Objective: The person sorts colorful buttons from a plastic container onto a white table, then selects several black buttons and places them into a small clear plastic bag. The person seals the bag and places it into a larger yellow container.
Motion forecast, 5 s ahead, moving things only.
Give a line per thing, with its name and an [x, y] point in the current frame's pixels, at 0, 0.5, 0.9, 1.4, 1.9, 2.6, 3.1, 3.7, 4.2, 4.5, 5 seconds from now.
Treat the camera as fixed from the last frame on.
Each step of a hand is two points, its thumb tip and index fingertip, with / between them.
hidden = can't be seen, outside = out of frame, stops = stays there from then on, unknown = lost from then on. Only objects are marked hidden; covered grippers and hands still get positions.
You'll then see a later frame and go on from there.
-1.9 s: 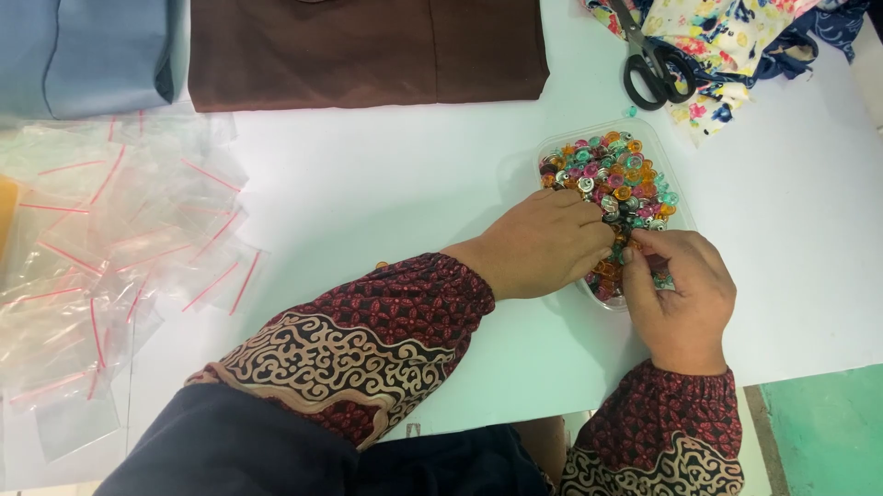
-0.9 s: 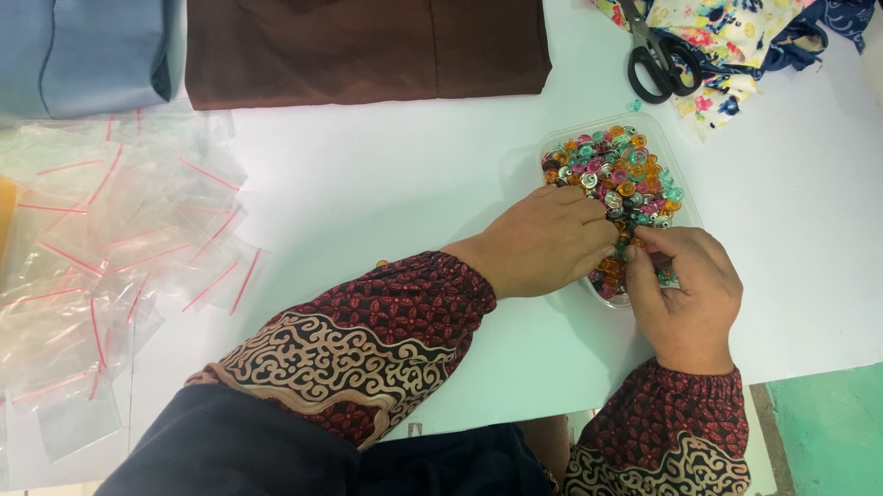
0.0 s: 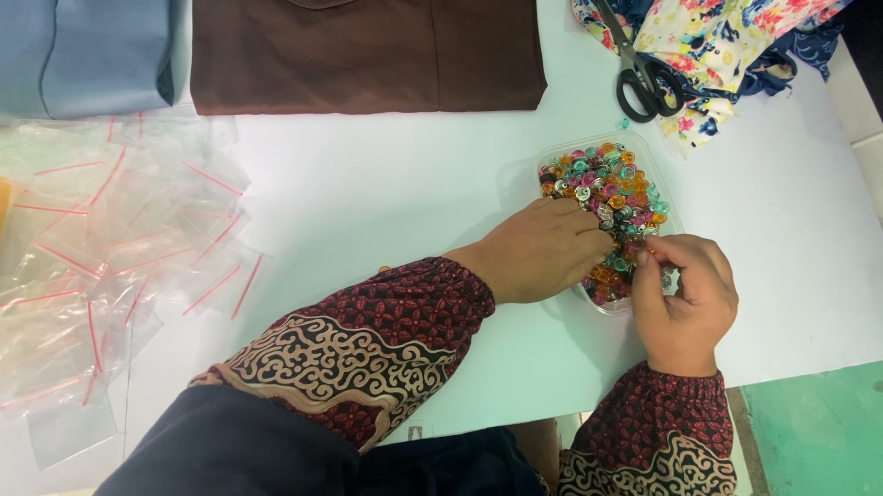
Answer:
left hand: [599, 257]/[599, 253] [613, 269]/[596, 260] [605, 270]/[595, 261] [614, 260]/[591, 256] [614, 261]/[591, 257] stops
right hand: [653, 252]/[647, 243] [623, 257]/[643, 241] [626, 240]/[625, 225] [566, 164]/[559, 150] [586, 166]/[582, 156] [631, 161]/[627, 166] [614, 170]/[611, 169] [604, 183]/[600, 174] stops

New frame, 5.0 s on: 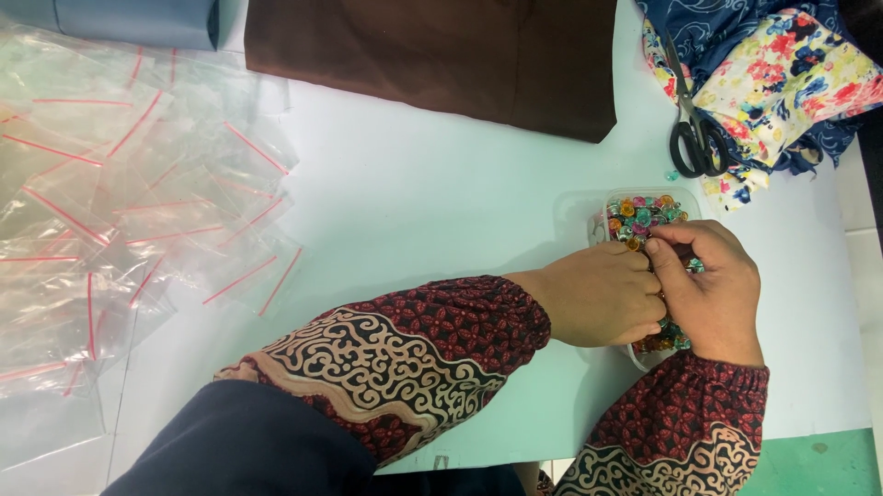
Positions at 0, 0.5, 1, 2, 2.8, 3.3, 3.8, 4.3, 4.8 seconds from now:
right hand: [655, 242]/[652, 231] [654, 242]/[653, 231] [655, 245]/[651, 232] [701, 255]/[674, 238] [704, 253]/[679, 239] [701, 254]/[674, 240] [697, 254]/[674, 240] [693, 253]/[671, 242] [706, 254]/[685, 239]

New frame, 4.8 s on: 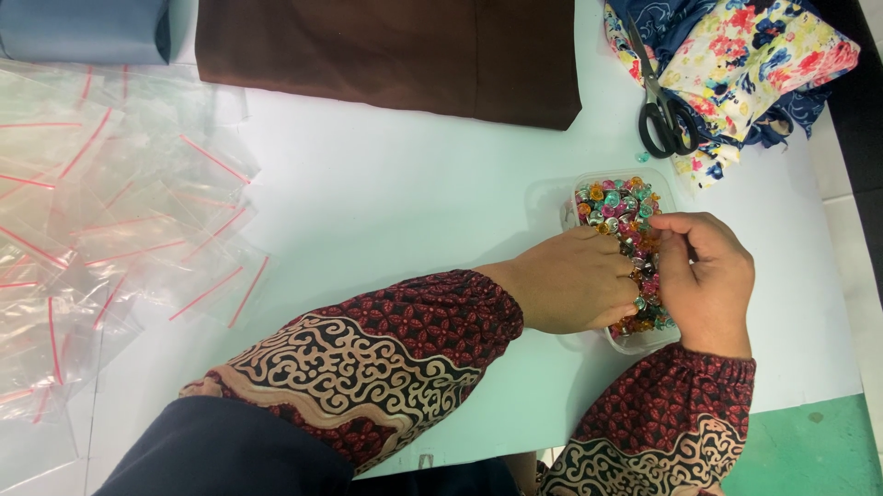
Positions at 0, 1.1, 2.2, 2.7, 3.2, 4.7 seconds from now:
black button: hidden hidden [674, 231] [593, 287] [459, 276] [376, 269]
left hand: [633, 309]/[607, 304] [634, 308]/[605, 304] [636, 311]/[608, 306] [628, 311]/[613, 318] [601, 288]/[585, 295] [647, 297]/[620, 299]
right hand: [674, 235]/[653, 222] [652, 269]/[639, 238] [669, 236]/[676, 226] [579, 294]/[583, 278] [449, 290]/[434, 276] [715, 322]/[675, 318]

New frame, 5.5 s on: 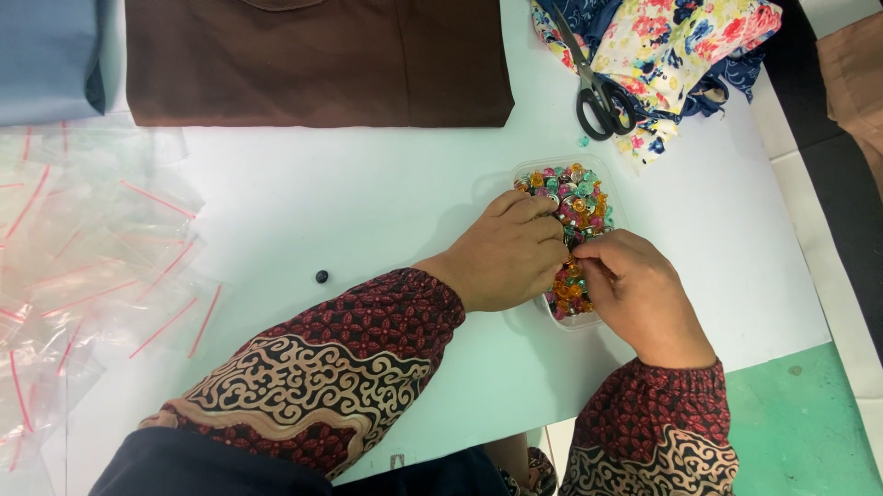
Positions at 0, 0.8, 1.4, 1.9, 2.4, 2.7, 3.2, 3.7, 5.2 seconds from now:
black button: hidden hidden hidden [485, 338] [264, 285] [276, 288] stops
black button: hidden hidden [606, 240] [632, 238] [302, 252] [311, 264] stops
left hand: [559, 262]/[554, 254] [566, 263]/[566, 257] [562, 259]/[569, 264] [481, 336]/[481, 331] [264, 293]/[264, 280] [267, 296]/[269, 278] [265, 309]/[273, 280] [262, 308]/[270, 284] [259, 298]/[271, 271]
right hand: [590, 259]/[575, 248] [591, 252]/[586, 236] [614, 244]/[613, 234] [630, 243]/[636, 236] [304, 260]/[293, 245] [307, 268]/[305, 257] [340, 320]/[324, 293] [340, 316]/[318, 310] [515, 214]/[516, 198]

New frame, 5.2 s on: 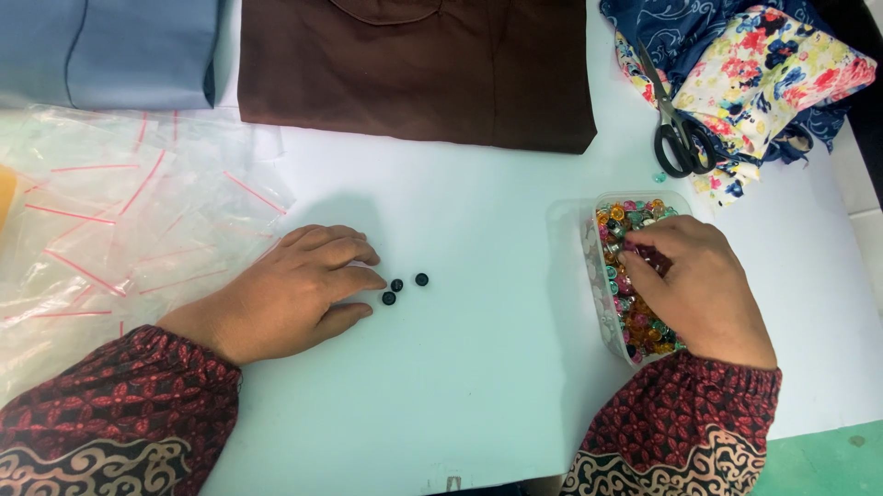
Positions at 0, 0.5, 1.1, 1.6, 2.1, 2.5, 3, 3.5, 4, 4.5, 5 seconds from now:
right hand: [627, 256]/[627, 239] [690, 245]/[673, 220] [621, 241]/[619, 223] [639, 236]/[628, 226] [639, 236]/[628, 220] [651, 237]/[634, 223] [636, 242]/[624, 226] [625, 245]/[616, 227] [618, 247]/[612, 228] [610, 250]/[607, 230] [610, 252]/[605, 232]

